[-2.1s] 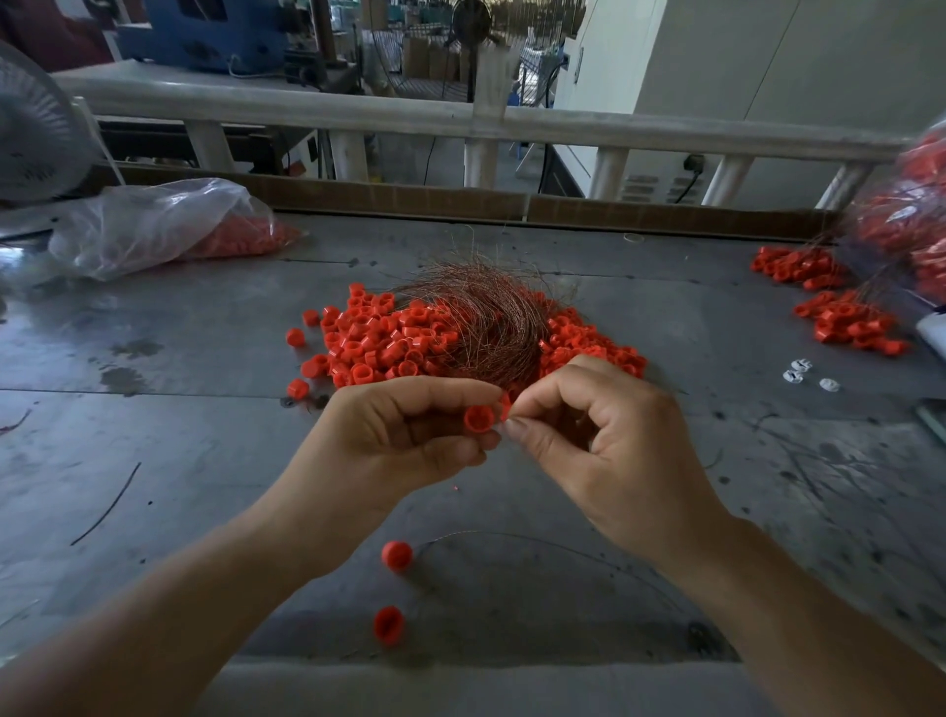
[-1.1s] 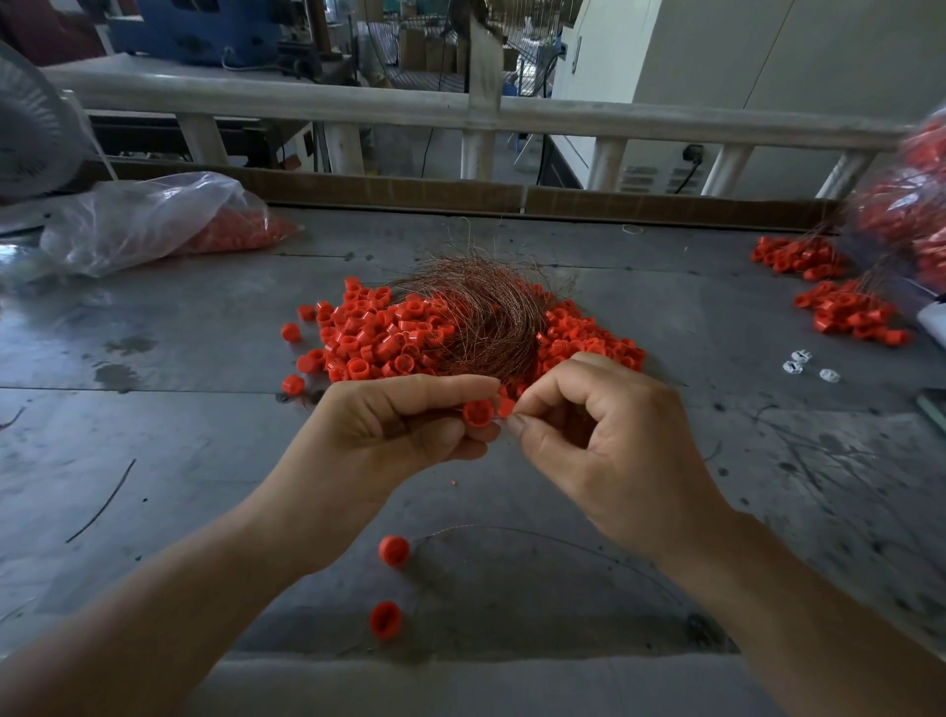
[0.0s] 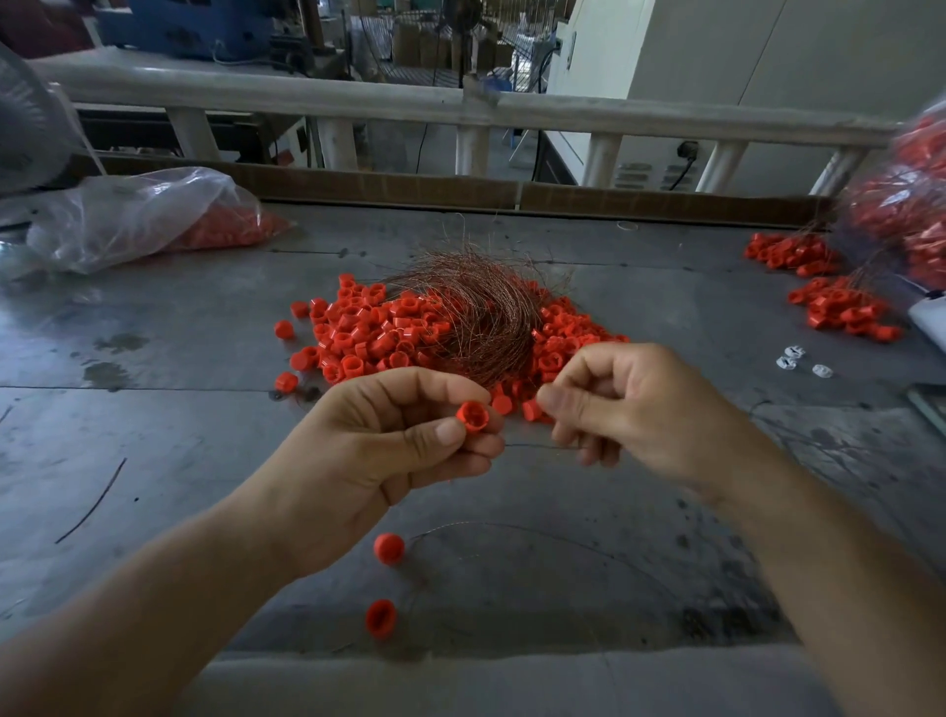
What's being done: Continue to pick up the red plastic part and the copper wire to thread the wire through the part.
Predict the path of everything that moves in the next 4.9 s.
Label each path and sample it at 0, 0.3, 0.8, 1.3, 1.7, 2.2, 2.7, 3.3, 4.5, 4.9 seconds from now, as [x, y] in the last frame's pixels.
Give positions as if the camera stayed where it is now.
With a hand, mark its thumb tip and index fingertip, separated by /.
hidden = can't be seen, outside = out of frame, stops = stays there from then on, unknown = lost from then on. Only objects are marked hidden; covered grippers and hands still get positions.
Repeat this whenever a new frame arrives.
red plastic cap: [473, 415] [480, 433] [483, 438] [483, 436] [482, 435] [474, 431] [469, 430] [477, 438] [491, 461] [490, 469]
thin copper wire: [532, 446] [543, 461] [576, 542] [571, 540] [564, 536] [555, 535] [536, 531] [527, 536] hidden hidden
small red plastic insert: hidden [547, 423] [547, 423] [545, 404] [543, 386] [503, 406] [483, 429] [482, 437] hidden hidden
left hand: [461, 442]/[488, 412] [470, 455]/[502, 431] [483, 464]/[505, 434] [479, 460]/[505, 432] [471, 456]/[508, 429] [466, 453]/[503, 422] [464, 456]/[498, 430] [476, 462]/[511, 436] [500, 482]/[509, 434] [515, 499]/[507, 388]
right hand: [528, 400]/[547, 409] [538, 398]/[539, 392] [555, 418]/[550, 416] [533, 413]/[531, 409] [537, 379]/[514, 387] [505, 410]/[485, 397] [468, 457]/[464, 418] [465, 466]/[466, 431] [463, 484]/[454, 467] [470, 484]/[468, 484]

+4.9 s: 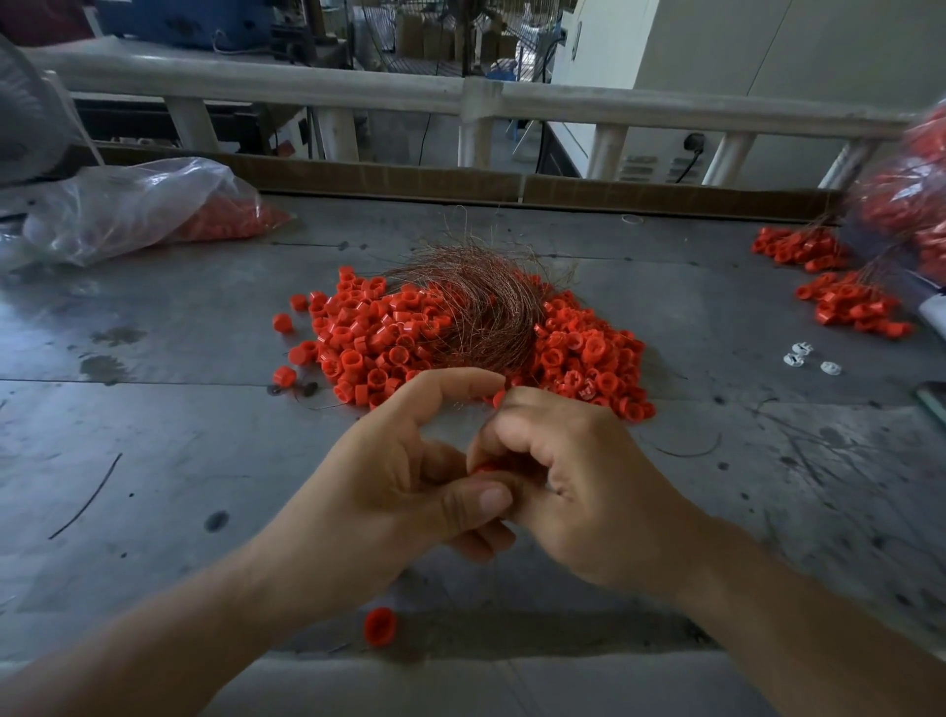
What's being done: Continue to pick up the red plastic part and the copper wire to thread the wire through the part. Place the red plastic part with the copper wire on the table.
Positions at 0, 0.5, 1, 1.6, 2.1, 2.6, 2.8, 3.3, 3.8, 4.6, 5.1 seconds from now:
red plastic cap: [488, 467] [429, 404] [408, 382] [400, 410] [378, 513] stops
thin copper wire: hidden [457, 484] [467, 430] [468, 422] [473, 511] [501, 532] stops
red plastic cap: hidden hidden hidden hidden [346, 376] [360, 370] [428, 407] [448, 408] [478, 451] [443, 385] [448, 395]
thin copper wire: hidden hidden hidden hidden hidden hidden hidden hidden hidden [481, 371] [480, 394]
left hand: [513, 499]/[506, 384] [458, 432]/[470, 361] [432, 439]/[455, 367] [401, 451]/[442, 392] [358, 385]/[365, 367] [373, 380]/[375, 366] [430, 425]/[438, 407] [448, 423]/[459, 405] [486, 470]/[504, 443] [448, 419]/[458, 377] [462, 440]/[458, 393]
right hand: [467, 482]/[466, 481] [454, 475]/[462, 443] [463, 430]/[461, 436] [493, 423]/[495, 439] [476, 501]/[478, 513] [483, 438]/[489, 428] [486, 419]/[474, 380] [483, 408]/[470, 376] [476, 394]/[456, 368] [496, 395]/[481, 378] [493, 394]/[485, 395]

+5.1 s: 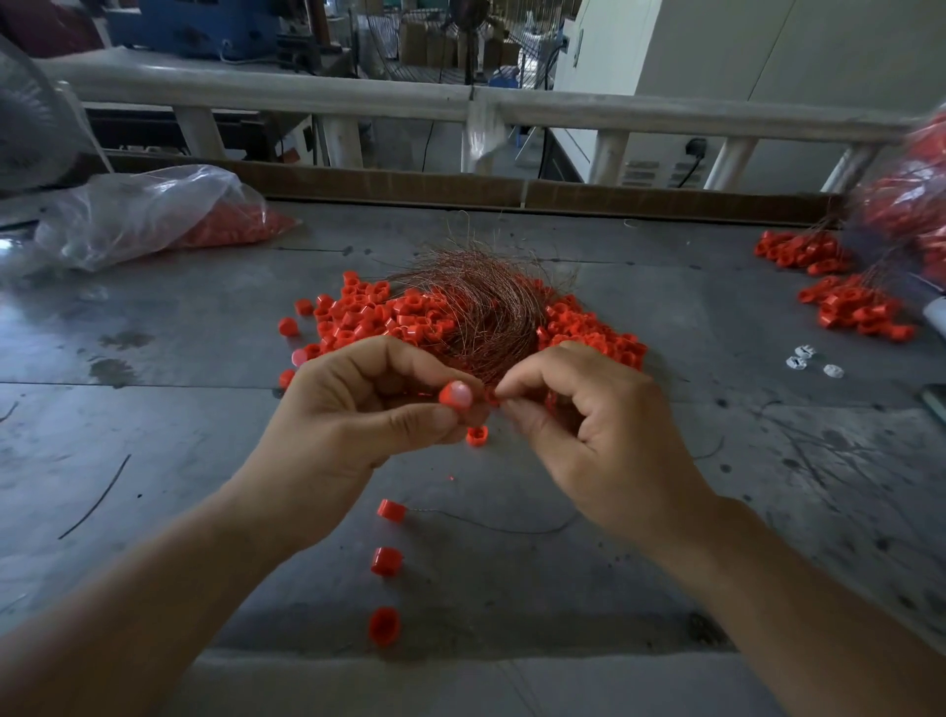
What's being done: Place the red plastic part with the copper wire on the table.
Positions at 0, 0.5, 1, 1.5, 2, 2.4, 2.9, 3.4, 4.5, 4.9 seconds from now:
red plastic cap: [455, 396] [446, 396] [447, 404] [445, 399] [458, 411] [476, 403] [469, 400] [474, 416] [488, 449] [482, 442]
thin copper wire: [486, 396] [494, 377] [498, 386] [489, 391] [489, 406] [507, 394] [504, 396] [507, 434] [587, 466] [571, 460]
left hand: [470, 440]/[465, 394] [465, 442]/[481, 380] [468, 449]/[477, 392] [458, 444]/[467, 395] [472, 461]/[495, 395] [462, 440]/[496, 372] [454, 430]/[486, 376] [473, 432]/[500, 401] [475, 467]/[512, 441] [472, 461]/[508, 435]
right hand: [499, 396]/[491, 397] [518, 378]/[514, 386] [521, 378]/[523, 389] [512, 388]/[514, 402] [494, 408]/[492, 424] [516, 390]/[514, 405] [519, 395]/[514, 409] [489, 415]/[506, 440] [532, 392]/[528, 384] [524, 406]/[506, 377]

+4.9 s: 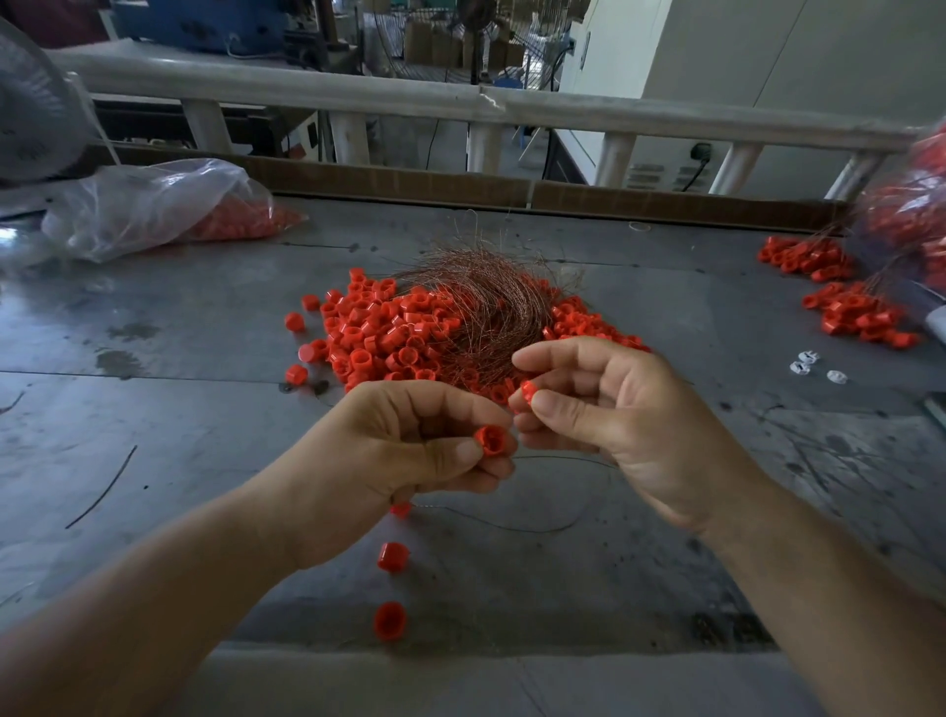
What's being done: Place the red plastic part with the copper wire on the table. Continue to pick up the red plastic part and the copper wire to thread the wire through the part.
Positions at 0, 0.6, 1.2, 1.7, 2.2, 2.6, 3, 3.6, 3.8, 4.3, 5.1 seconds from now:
red plastic cap: [401, 509] [401, 509] [401, 509] [401, 509] [401, 509] [401, 509] [401, 509] [401, 509] [401, 509] [401, 509] [473, 503]
thin copper wire: [517, 529] [517, 529] [517, 529] [517, 529] [517, 529] [517, 529] [517, 529] [517, 529] [517, 529] [548, 522] [591, 513]
red plastic cap: [491, 439] [477, 423] [479, 418] [478, 425] [488, 429] [498, 444] [500, 455] [470, 431] [438, 414] [434, 556] [434, 556]
thin copper wire: [579, 458] hidden hidden hidden hidden [542, 501] [520, 475] [491, 439] [482, 428] [475, 548] hidden
small red plastic insert: [529, 390] [491, 417] [487, 418] [486, 423] [495, 429] hidden hidden hidden hidden hidden hidden
left hand: [481, 458]/[518, 433] [470, 450]/[500, 423] [480, 445]/[508, 404] [477, 450]/[511, 403] [483, 461]/[517, 435] [505, 471]/[516, 426] [538, 493]/[530, 373] [480, 423]/[497, 362] [445, 406]/[473, 355] [415, 420]/[417, 391] [442, 441]/[461, 438]
right hand: [533, 405]/[514, 375] [480, 431]/[473, 402] [479, 432]/[476, 392] [477, 439]/[474, 401] [480, 442]/[483, 414] [473, 471]/[452, 421] [479, 473]/[473, 465] [481, 477]/[460, 415] [487, 438]/[481, 438] [465, 538]/[467, 523] [533, 432]/[539, 431]

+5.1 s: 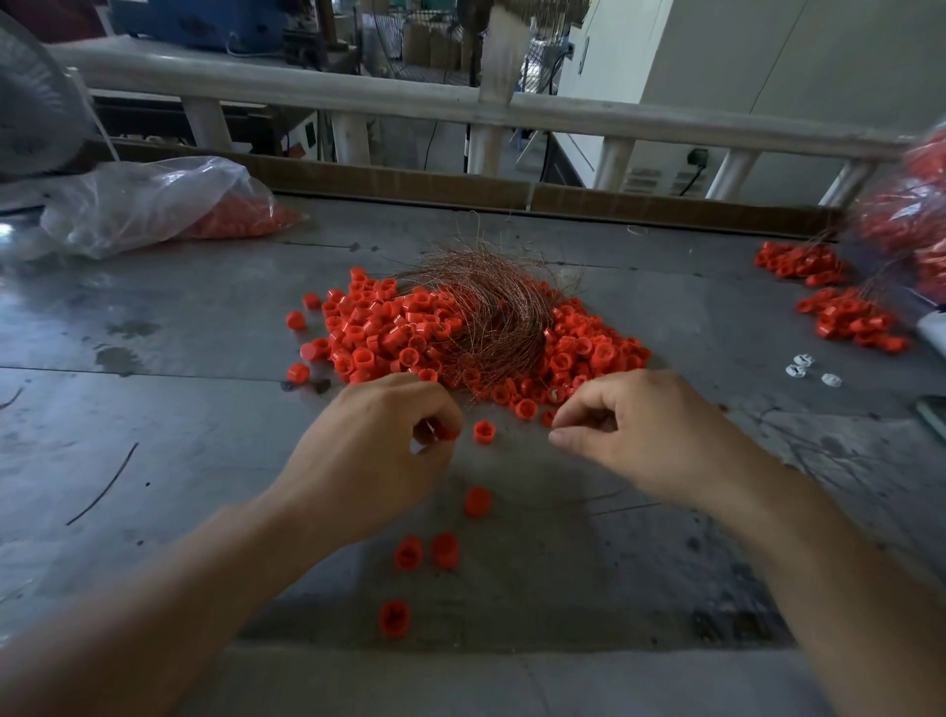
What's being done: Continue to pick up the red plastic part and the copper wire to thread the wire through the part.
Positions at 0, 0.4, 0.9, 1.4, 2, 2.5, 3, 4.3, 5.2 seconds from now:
red plastic cap: [476, 501] [414, 502] stops
red plastic cap: [445, 433] [477, 439] [502, 562] [487, 463] [469, 450] [467, 421] [465, 385] [461, 390] [462, 381]
thin copper wire: hidden hidden hidden hidden [508, 343] hidden hidden [486, 387] [495, 385]
left hand: [444, 441]/[462, 437] [476, 454]/[504, 438] [503, 568]/[543, 565] [490, 482]/[543, 426] [481, 482]/[508, 399] [489, 459]/[483, 437] [465, 404]/[464, 399] [464, 430]/[484, 382] [453, 412]/[483, 369]
right hand: [534, 432]/[539, 431] [499, 507]/[484, 502] [538, 395]/[542, 406] [509, 376]/[498, 358] [506, 354]/[502, 314] [441, 417]/[449, 363] [455, 406]/[447, 364] [491, 391]/[493, 402] [499, 382]/[490, 389]

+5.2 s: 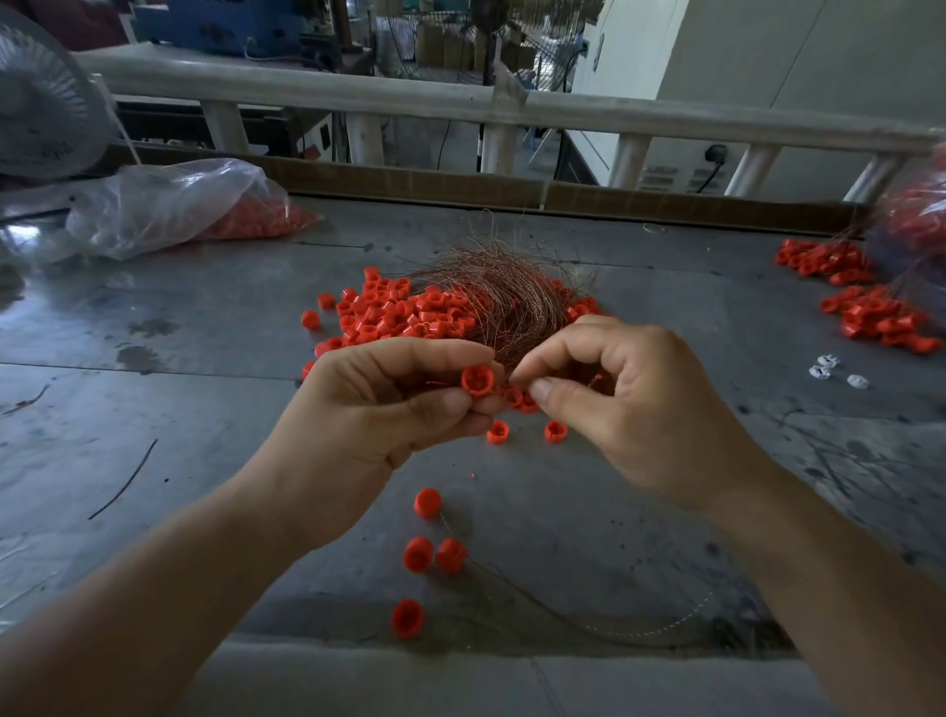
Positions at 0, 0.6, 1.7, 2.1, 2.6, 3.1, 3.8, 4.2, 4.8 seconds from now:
red plastic cap: [477, 380] [485, 393] [482, 392] [489, 406] [481, 400] [479, 405] [475, 403] [479, 405] [482, 416]
thin copper wire: [510, 384] [513, 407] [560, 501] [563, 521] [552, 517] [551, 519] [537, 511] [539, 512] [534, 523]
small red plastic insert: hidden hidden [582, 372] [545, 379] [515, 384] [513, 385] [489, 403] [489, 405] [490, 416]
left hand: [468, 411]/[499, 368] [472, 426]/[504, 384] [474, 418]/[502, 388] [477, 434]/[514, 399] [473, 427]/[509, 384] [477, 429]/[503, 399] [474, 433]/[502, 382] [480, 433]/[512, 381] [486, 446]/[517, 391]
right hand: [514, 382]/[505, 389] [498, 426]/[516, 402] [579, 354]/[563, 375] [539, 368]/[511, 376] [507, 378]/[494, 374] [498, 374]/[489, 368] [473, 421]/[472, 384] [480, 424]/[473, 374] [478, 429]/[482, 401]

